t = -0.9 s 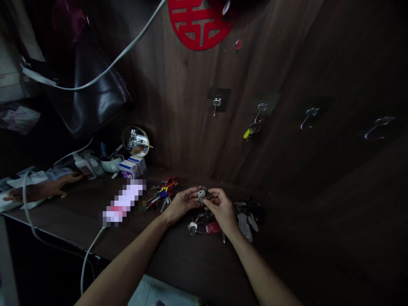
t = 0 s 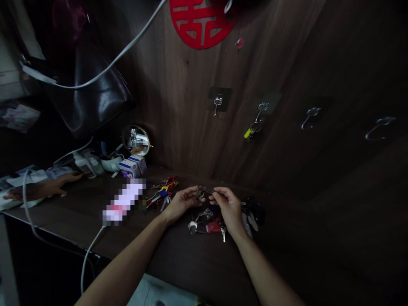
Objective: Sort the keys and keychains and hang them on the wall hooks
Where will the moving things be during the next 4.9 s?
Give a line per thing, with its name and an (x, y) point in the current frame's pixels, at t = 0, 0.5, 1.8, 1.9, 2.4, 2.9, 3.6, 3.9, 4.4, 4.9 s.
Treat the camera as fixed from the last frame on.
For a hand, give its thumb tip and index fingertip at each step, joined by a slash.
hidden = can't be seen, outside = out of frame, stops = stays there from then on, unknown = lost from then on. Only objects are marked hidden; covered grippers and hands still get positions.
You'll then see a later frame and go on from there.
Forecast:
small brass-toned key bunch: (203, 195) (205, 200) (202, 197) (202, 197) (201, 197) (203, 200) (220, 194) (237, 176) (267, 131) (260, 132)
left hand: (201, 203)/(202, 188) (204, 204)/(205, 197) stops
right hand: (214, 192)/(215, 191) (214, 192)/(214, 191) (209, 200)/(205, 197) (209, 200)/(206, 197) (207, 201)/(204, 199) (206, 200)/(206, 202) (225, 190)/(224, 192) (243, 171)/(241, 174) (274, 119)/(271, 123) (265, 124)/(263, 127)

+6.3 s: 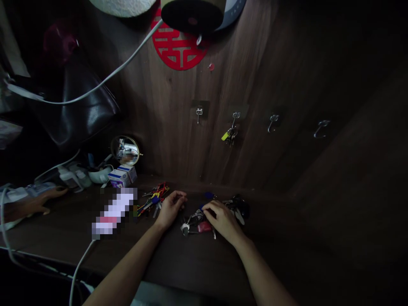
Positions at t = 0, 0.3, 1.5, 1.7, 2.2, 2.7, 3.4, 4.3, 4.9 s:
left hand: (186, 197)/(186, 196) (186, 197)/(185, 196) (195, 202)/(193, 204) (192, 198)/(194, 202) (191, 198)/(193, 198) (196, 208)/(197, 199) (197, 208)/(197, 198) (186, 193)/(187, 198) (186, 193)/(186, 199)
right hand: (206, 210)/(202, 212) (200, 216)/(195, 216) (198, 201)/(199, 193) (199, 201)/(199, 191) (202, 199)/(200, 196) (200, 200)/(200, 196) (204, 199)/(202, 196) (201, 200)/(200, 199) (200, 201)/(198, 199)

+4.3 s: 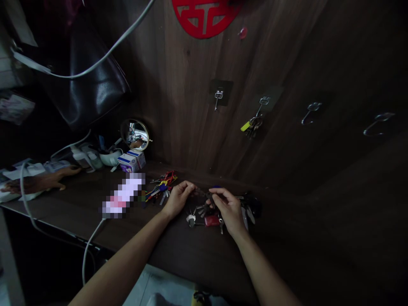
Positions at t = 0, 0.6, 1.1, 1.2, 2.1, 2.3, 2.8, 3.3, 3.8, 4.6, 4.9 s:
dark-headed keys on a ring: (204, 194) (202, 196) (206, 195) (210, 197) (224, 191) (231, 186) (260, 129) (257, 127) (256, 128) hidden hidden
right hand: (212, 194)/(210, 192) (210, 195)/(207, 193) (213, 193)/(213, 193) (215, 192)/(215, 193) (229, 187)/(229, 187) (235, 180)/(235, 180) (265, 123)/(267, 124) (261, 120)/(263, 122) (243, 158)/(244, 159) (212, 204)/(208, 205) (209, 207)/(207, 207)

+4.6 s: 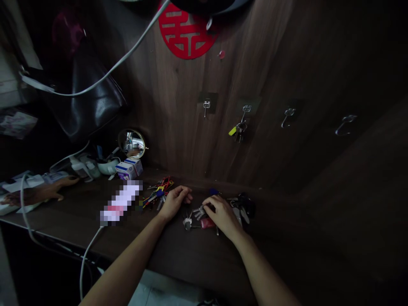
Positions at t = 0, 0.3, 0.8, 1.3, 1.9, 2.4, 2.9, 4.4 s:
silver square-headed key bunch: (200, 212) (198, 213) (199, 213) (198, 200) (199, 198) (198, 201) (198, 196) (196, 200)
left hand: (190, 189)/(191, 193) (190, 189)/(191, 192) (191, 190)/(192, 194) (196, 198)/(199, 198) (199, 202)/(202, 197) (200, 206)/(200, 197) (198, 200)/(199, 194) (197, 199)/(200, 199)
right hand: (206, 206)/(203, 207) (204, 209)/(202, 210) (203, 209)/(202, 211) (203, 198)/(203, 201) (201, 197)/(202, 197) (198, 200)/(200, 198) (204, 196)/(203, 192) (200, 200)/(200, 200)

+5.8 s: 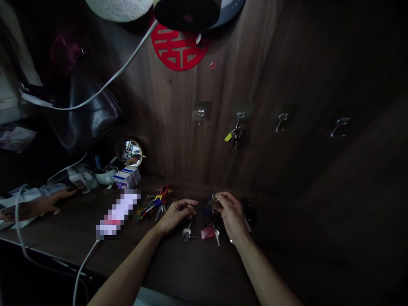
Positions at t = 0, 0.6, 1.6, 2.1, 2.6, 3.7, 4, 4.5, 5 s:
silver square-headed key bunch: (215, 205) (241, 165) (239, 142) stops
silver round-headed key bunch: (187, 234) (187, 234) (187, 234) (187, 234) (187, 234) (187, 234) (185, 233) (191, 210) (214, 197)
keychain with large gray fob: (237, 229) (237, 229) (237, 229) (237, 229) hidden hidden hidden (257, 229) (262, 230)
left hand: (195, 209)/(198, 205) (195, 206)/(196, 203) (195, 205)/(196, 203) (196, 209)/(197, 207) (195, 213)/(196, 212) (188, 210)/(194, 209) (190, 251)/(193, 228) (196, 214)/(191, 214) (217, 195)/(215, 196)
right hand: (217, 195)/(218, 198) (248, 157)/(247, 161) (243, 137)/(241, 139) (229, 183)/(228, 184) (222, 211)/(219, 210) (232, 213)/(227, 212) (236, 212)/(232, 212) (228, 213)/(222, 213) (232, 206)/(226, 202)

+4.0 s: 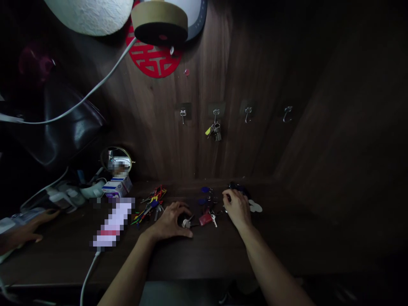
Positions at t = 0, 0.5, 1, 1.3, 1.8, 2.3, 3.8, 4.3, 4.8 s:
silver round-headed key bunch: (186, 224) (187, 202) (206, 186) (210, 191) (216, 192) (211, 193) (211, 190) (204, 162) (219, 130)
keychain with large gray fob: hidden (244, 202) (248, 202) (248, 202) hidden hidden (236, 207) (239, 206) (239, 206)
left hand: (193, 237)/(192, 217) (193, 203)/(189, 205) (209, 182)/(207, 184) (213, 188)/(209, 187) (222, 194)/(222, 191) (218, 192)/(210, 180) (209, 185)/(210, 190) (207, 153)/(206, 153) (220, 123)/(220, 123)
right hand: (226, 195)/(223, 196) (220, 196)/(215, 197) (222, 190)/(217, 188) (219, 191)/(216, 190) (224, 187)/(221, 190) (218, 190)/(214, 191) (227, 191)/(224, 195) (242, 186)/(237, 187) (243, 186)/(238, 186)

